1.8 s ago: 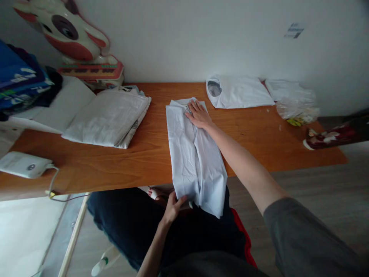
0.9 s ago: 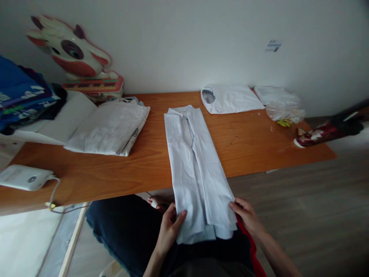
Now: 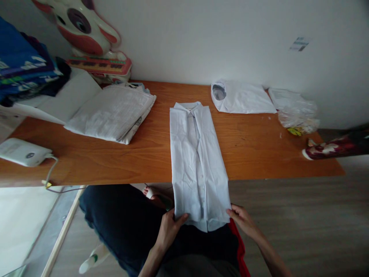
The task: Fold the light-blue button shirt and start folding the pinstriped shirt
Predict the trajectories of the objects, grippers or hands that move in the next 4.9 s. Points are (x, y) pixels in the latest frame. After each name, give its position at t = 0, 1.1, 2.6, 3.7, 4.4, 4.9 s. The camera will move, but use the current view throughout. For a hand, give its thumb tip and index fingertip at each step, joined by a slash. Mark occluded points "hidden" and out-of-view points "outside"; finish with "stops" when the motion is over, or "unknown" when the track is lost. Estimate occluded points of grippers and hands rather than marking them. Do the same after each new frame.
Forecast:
left hand: (187, 214)/(182, 219) (180, 214)/(179, 216) (188, 199)/(184, 196) (191, 208)/(188, 205) (183, 215)/(179, 212) (177, 219)/(186, 214)
right hand: (227, 210)/(223, 213) (197, 208)/(199, 209) (200, 210)/(205, 213) (200, 209)/(202, 211) (212, 214)/(214, 216) (226, 208)/(223, 199)

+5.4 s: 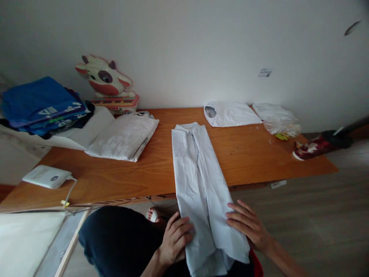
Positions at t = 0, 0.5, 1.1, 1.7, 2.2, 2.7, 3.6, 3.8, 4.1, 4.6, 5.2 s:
light-blue button shirt: (203, 192) (200, 167) (196, 156) (196, 156) (196, 158) (193, 148) (196, 151) (196, 154) (197, 156) stops
left hand: (190, 240)/(193, 237) (180, 173)/(179, 170) (171, 141)/(166, 137) (176, 160)/(177, 156) (173, 162)/(178, 155) (174, 145)/(172, 143) (175, 137)/(174, 138) (176, 139)/(175, 133) (173, 138)/(173, 131) (160, 133)/(161, 129) (166, 134)/(164, 128)

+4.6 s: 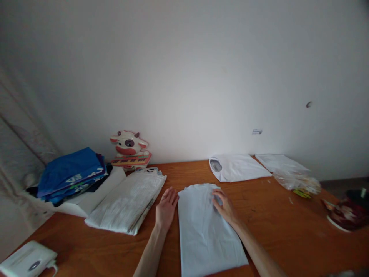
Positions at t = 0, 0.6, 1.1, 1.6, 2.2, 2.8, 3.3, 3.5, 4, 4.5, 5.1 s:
light-blue button shirt: (208, 229) (207, 228) (207, 227) (208, 225) (205, 229) (205, 234) (205, 255) outside (232, 232) (233, 230) (231, 233)
left hand: (167, 195)/(168, 189) (173, 197)/(171, 189) (179, 199)/(176, 194) (180, 198)/(177, 194) outside/(227, 247) outside/(197, 268) outside outside outside/(177, 268) outside/(217, 271) (201, 233)/(200, 236)
right hand: (214, 198)/(212, 193) (221, 196)/(219, 189) (218, 195)/(220, 188) (219, 191)/(220, 184) (215, 227)/(209, 211) outside/(209, 250) outside outside (257, 237)/(258, 230) stops

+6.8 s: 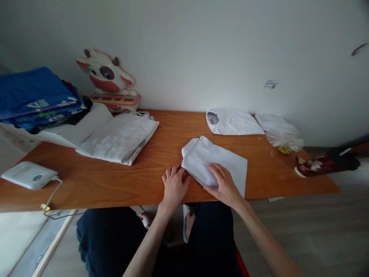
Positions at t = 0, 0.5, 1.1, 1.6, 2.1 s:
light-blue button shirt: (216, 166) (218, 168) (215, 169) (201, 183) (163, 207)
left hand: (188, 177)/(187, 171) (190, 170)/(185, 171) (189, 183)/(187, 185) (177, 224)/(177, 231) (152, 232)/(155, 245)
right hand: (207, 186)/(207, 167) (207, 190)/(206, 171) (205, 191)/(203, 174) (198, 209)/(186, 192) (202, 192)/(191, 190)

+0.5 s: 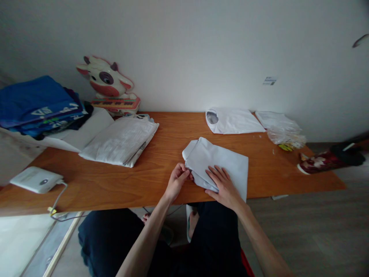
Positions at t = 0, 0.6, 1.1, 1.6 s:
light-blue button shirt: (217, 167) (215, 168) (202, 183) (163, 208)
left hand: (189, 170)/(185, 172) (189, 183)/(187, 186) (179, 224)/(179, 231) (154, 232)/(157, 245)
right hand: (207, 189)/(206, 171) (206, 191)/(203, 174) (199, 209)/(187, 192) (202, 192)/(191, 190)

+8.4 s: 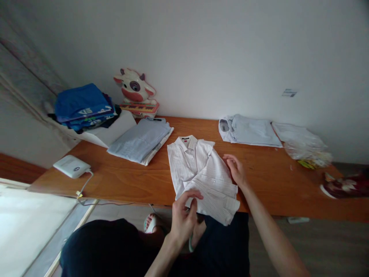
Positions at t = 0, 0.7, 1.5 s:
white pinstriped shirt: (202, 175) (203, 179) (205, 197)
left hand: (197, 201)/(201, 195) (185, 206)/(187, 205) (193, 210)/(190, 202)
right hand: (228, 162)/(224, 157) (240, 215)/(239, 214) (220, 185)/(222, 172)

